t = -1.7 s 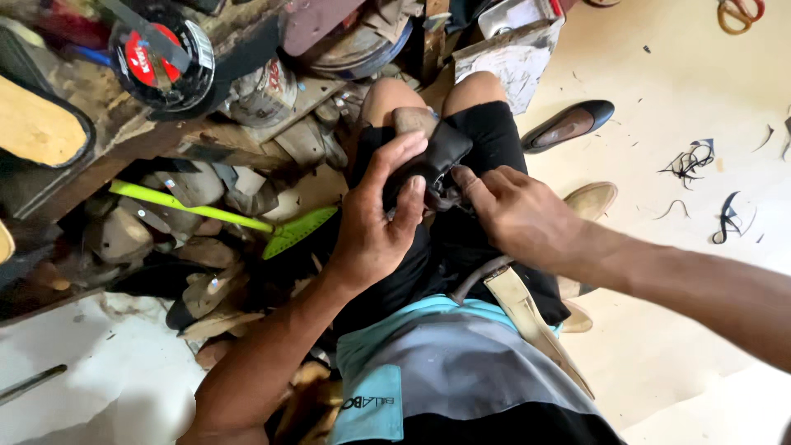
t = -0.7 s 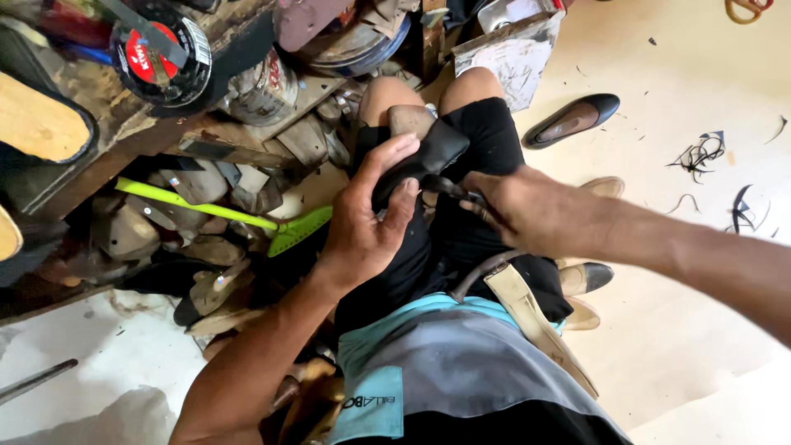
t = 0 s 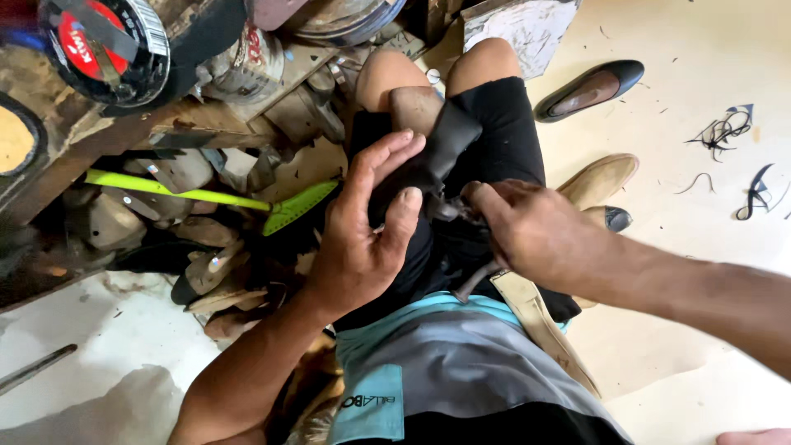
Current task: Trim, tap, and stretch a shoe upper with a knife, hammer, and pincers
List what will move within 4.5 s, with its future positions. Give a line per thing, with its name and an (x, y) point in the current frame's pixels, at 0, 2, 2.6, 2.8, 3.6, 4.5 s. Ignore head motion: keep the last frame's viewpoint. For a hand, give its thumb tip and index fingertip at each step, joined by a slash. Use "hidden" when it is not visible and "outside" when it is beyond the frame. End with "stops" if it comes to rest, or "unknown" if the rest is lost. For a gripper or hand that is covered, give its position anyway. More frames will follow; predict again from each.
black leather shoe on a last: (430, 151) (393, 180) (382, 201) (370, 213) (354, 215) (358, 209)
cobbler's hammer with pale wooden handle: (531, 311) (531, 311) (550, 292) (583, 218) (396, 141) (390, 198)
left hand: (411, 192)/(408, 141) (407, 203)/(413, 167) (372, 209)/(404, 177) (362, 222)/(397, 184) (343, 215)/(376, 173) (335, 202)/(347, 174)
right hand: (480, 229)/(463, 206) outside (540, 318)/(544, 316) (560, 276)/(573, 255) (451, 211)/(437, 188) (407, 235)/(411, 204)

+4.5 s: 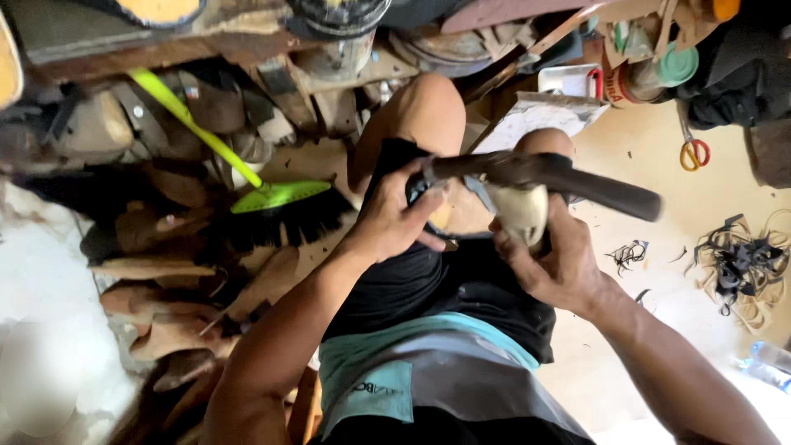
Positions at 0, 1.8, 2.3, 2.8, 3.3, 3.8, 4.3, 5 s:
black leather shoe on a last: (455, 208) (468, 201) (467, 193) (466, 180) (476, 185) (485, 182) (482, 177) (493, 196)
dark metal pincers: hidden hidden hidden hidden outside outside (630, 63) (575, 212)
cobbler's hammer with pale wooden handle: (522, 204) (614, 258) (571, 249) (506, 230) (534, 345) (551, 362) stops
left hand: (445, 193)/(450, 175) (456, 196)/(439, 159) (454, 190)/(438, 158) (449, 193)/(434, 152) (452, 180)/(444, 139) (451, 154)/(436, 125) (435, 131)/(432, 119) (456, 159)/(474, 141)
right hand: (496, 244)/(510, 218) (594, 219)/(592, 222) (568, 199)/(558, 204) (485, 238)/(495, 231) (532, 354)/(539, 372) (608, 27)/(623, 11) outside (545, 207)/(527, 251)

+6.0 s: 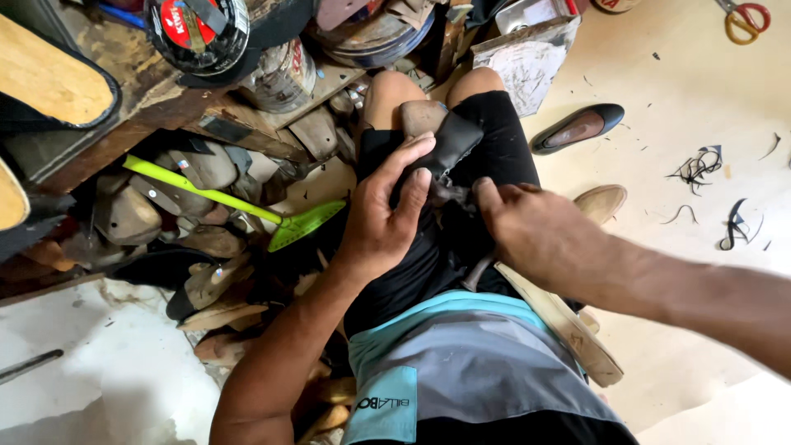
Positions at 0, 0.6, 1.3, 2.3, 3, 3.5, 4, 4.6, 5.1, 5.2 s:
black leather shoe on a last: (435, 148) (434, 149) (450, 140) (463, 147) (473, 142) (474, 141) (464, 146) (458, 131) (477, 137) (476, 134)
dark metal pincers: (457, 194) (444, 203) (442, 192) (442, 193) (461, 187) (443, 185) (436, 187) (435, 186) (462, 171) (452, 173)
left hand: (425, 169)/(436, 137) (419, 176)/(423, 135) (416, 166)/(429, 128) (425, 164)/(442, 134) (423, 156)/(439, 133) (415, 154)/(430, 133) (406, 154)/(420, 131) (416, 149)/(428, 125) (430, 147)/(446, 125) (434, 143)/(449, 119)
right hand: (490, 223)/(486, 189) (472, 211)/(458, 185) (480, 190)/(458, 157) (463, 196)/(456, 166) (449, 206)/(453, 199) (451, 200)/(446, 191) (433, 197)/(433, 202) (445, 217)/(447, 207) (451, 189)/(460, 205) (446, 190)/(451, 198)

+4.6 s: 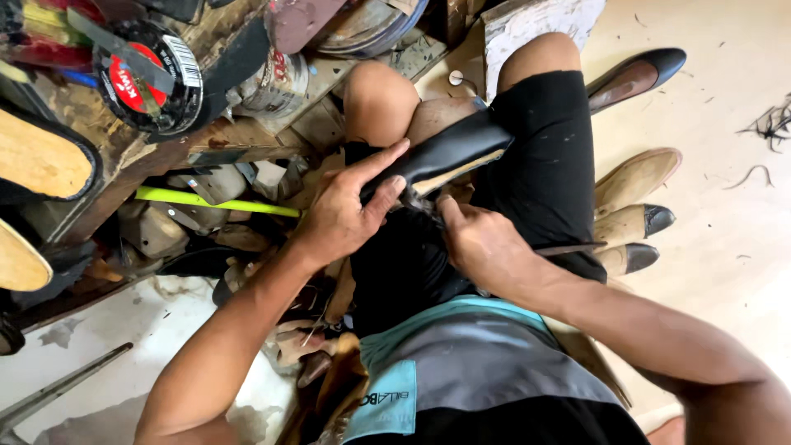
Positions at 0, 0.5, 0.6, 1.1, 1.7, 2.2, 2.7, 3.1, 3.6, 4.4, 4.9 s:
black leather shoe on a last: (442, 151) (466, 154) (464, 153) (415, 164) (371, 189) (377, 203) (380, 205) (397, 196) (395, 194) (386, 186) (393, 192)
dark metal pincers: (426, 205) (444, 195) (438, 195) (427, 246) hidden hidden hidden hidden hidden hidden hidden
cobbler's hammer with pale wooden handle: (571, 334) (571, 334) (571, 334) (571, 334) (571, 334) (554, 262) (407, 176) (481, 152) (479, 179) (461, 192) (478, 205)
left hand: (396, 176)/(409, 145) (412, 171)/(430, 143) (416, 168)/(433, 137) (368, 170)/(382, 138) (339, 211)/(332, 188) (374, 227)/(378, 191) (370, 221)/(370, 185) (370, 213)/(374, 178) (372, 199)/(380, 158) (360, 187)/(368, 156) (335, 173)/(364, 151)
right hand: (443, 231)/(446, 219) (441, 211)/(455, 222) (439, 209)/(447, 213) (443, 271)/(475, 287) (417, 0)/outside (548, 301)/(547, 278) (436, 246)/(430, 202) (470, 221)/(476, 202) (484, 223)/(499, 198) (464, 231)/(469, 211) (454, 227)/(458, 210)

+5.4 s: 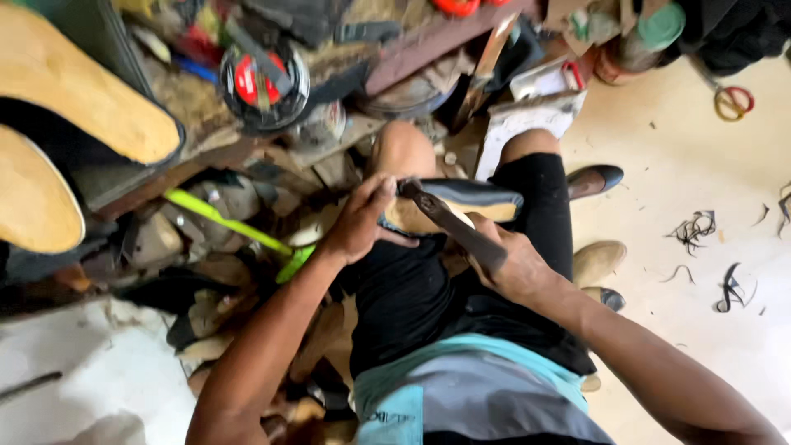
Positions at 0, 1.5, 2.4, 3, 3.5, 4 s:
black leather shoe on a last: (450, 205) (441, 208) (419, 218) (417, 209) (412, 206) (421, 195)
cobbler's hammer with pale wooden handle: (467, 235) (463, 223) (460, 226) (391, 233) (401, 222) (401, 236)
left hand: (390, 165)/(408, 165) (387, 172)/(401, 171) (406, 222)/(388, 180) (409, 214)/(389, 185) (405, 210)/(383, 184) (396, 207)/(376, 181)
right hand: (470, 240)/(466, 209) (460, 236)/(465, 226) (464, 249)/(468, 228) (444, 239)/(446, 210) (423, 245)/(437, 243) (425, 244)/(423, 234)

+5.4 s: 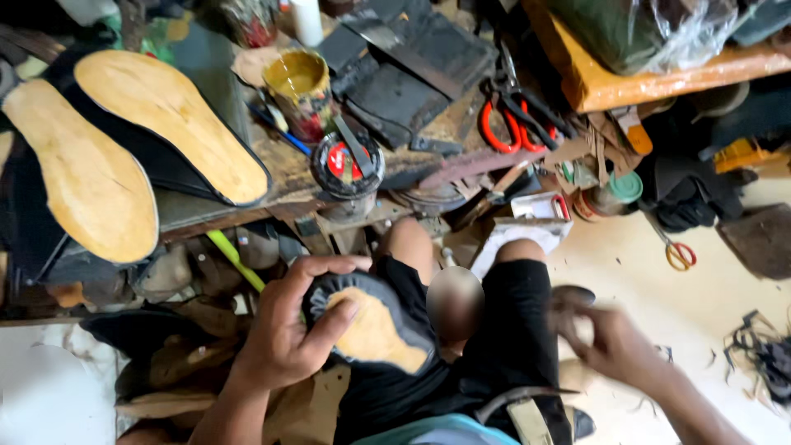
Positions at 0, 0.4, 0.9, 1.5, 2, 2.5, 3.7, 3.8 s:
black leather shoe on a last: (373, 324) (364, 319) (343, 307) (371, 302) (452, 309) (451, 317) (456, 311) (456, 310)
wide flat steel knife: (403, 56) (373, 30) (409, 74) (422, 90) (505, 279) (491, 275) (489, 268) (492, 258)
left hand: (353, 304)/(355, 269) (356, 300)/(362, 268) (326, 307)/(344, 266) (354, 274)/(374, 239) (417, 265)/(442, 250) (399, 265)/(427, 253) (420, 265)/(441, 251) (422, 264)/(444, 251)
right hand: (579, 349)/(560, 351) (387, 65)/(395, 24) (447, 94)/(464, 106) (470, 114)/(451, 101) (506, 304)/(503, 299) (473, 290)/(484, 294) (468, 293)/(491, 291) (470, 282)/(492, 286)

